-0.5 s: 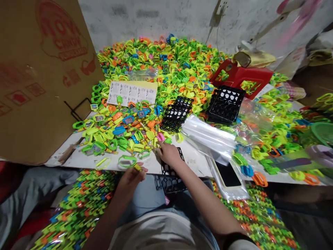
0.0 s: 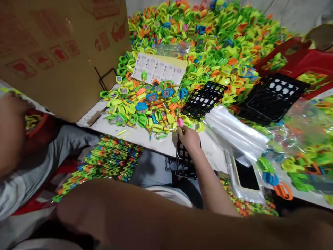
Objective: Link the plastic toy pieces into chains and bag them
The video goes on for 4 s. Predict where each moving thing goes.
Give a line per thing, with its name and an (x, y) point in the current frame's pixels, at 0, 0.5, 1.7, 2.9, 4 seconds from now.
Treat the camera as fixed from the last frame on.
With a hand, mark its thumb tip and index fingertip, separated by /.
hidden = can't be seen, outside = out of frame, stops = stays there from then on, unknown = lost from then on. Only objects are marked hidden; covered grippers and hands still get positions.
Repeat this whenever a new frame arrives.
black plastic grid rack: (185, 158) (194, 156) (178, 165) (173, 173) (161, 173)
green looped toy piece: (157, 130) (165, 124) (181, 136) hidden hidden
green looped toy piece: hidden (181, 124) (196, 139) (184, 144) (179, 144)
right hand: (178, 128)/(180, 131) (200, 142)/(205, 143) (186, 139)/(185, 138) (182, 148)/(180, 149) (192, 141)/(194, 142)

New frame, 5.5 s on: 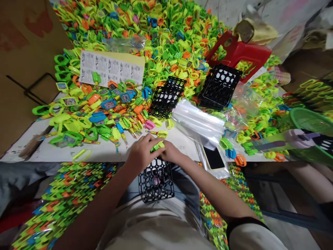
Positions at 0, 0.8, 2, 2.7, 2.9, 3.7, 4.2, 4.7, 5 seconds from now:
black plastic grid rack: (156, 178) (159, 178) (160, 179) (162, 179) (162, 179) (159, 180) (153, 177) (164, 160) (164, 160)
lime green toy piece: (161, 133) (181, 132) hidden hidden hidden hidden hidden hidden hidden
yellow toy piece: hidden hidden hidden (179, 143) (173, 144) (170, 146) (171, 146) (178, 132) (178, 132)
left hand: (163, 148)/(163, 138) (161, 148)/(160, 139) (170, 149)/(164, 140) (169, 150)/(165, 140) (169, 150)/(165, 141) (171, 152)/(168, 139) (119, 139)/(112, 152) (120, 153)/(123, 156) (115, 156)/(120, 153)
right hand: (157, 151)/(155, 151) (167, 134)/(169, 134) (160, 135)/(161, 135) (167, 149)/(166, 147) (166, 149)/(166, 147) (166, 151)/(164, 151) (151, 176)/(149, 171) (133, 142)/(134, 136) (133, 150)/(138, 144)

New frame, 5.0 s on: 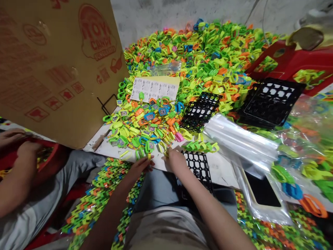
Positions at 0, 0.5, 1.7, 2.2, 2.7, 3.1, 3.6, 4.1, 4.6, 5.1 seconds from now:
black plastic grid rack: (196, 174) (196, 174) (198, 176) (183, 159) (196, 167) (199, 177) (202, 183) (200, 182) (200, 184) (203, 178)
green toy piece with sticker: (148, 147) (162, 145) (187, 169) (198, 167) (209, 165) (218, 163) (207, 160) hidden hidden hidden
yellow toy piece with sticker: (163, 148) (207, 165) (188, 153) (188, 154) (188, 155) (186, 151) (194, 155) (195, 154) (192, 156) (192, 156)
green looped toy piece: hidden hidden (143, 152) (143, 152) (143, 152) (143, 152) (143, 152) (143, 152) (146, 151) (162, 159)
left hand: (152, 159)/(154, 157) (163, 158)/(166, 157) (183, 173)/(183, 173) (187, 166)/(181, 156) (190, 161)/(189, 157) (188, 157)/(187, 156) (190, 152)/(188, 142) (199, 155)/(199, 141) (156, 154)/(152, 146) (163, 161)/(164, 160)
right hand: (164, 157)/(169, 152) (190, 164)/(189, 163) (191, 179)/(190, 170) unknown

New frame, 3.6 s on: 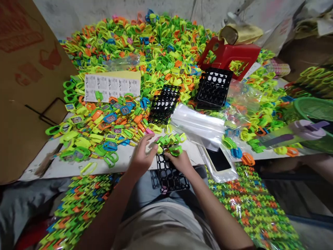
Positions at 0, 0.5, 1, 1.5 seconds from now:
green looped toy piece: (111, 159) (111, 159) (114, 159) (135, 161)
left hand: (156, 147)/(154, 138) (166, 147)/(164, 134) (123, 159)/(117, 152) (132, 164)/(133, 163)
right hand: (166, 154)/(165, 154) (166, 155)/(162, 156) (169, 157)/(168, 155) (144, 166)/(138, 153)

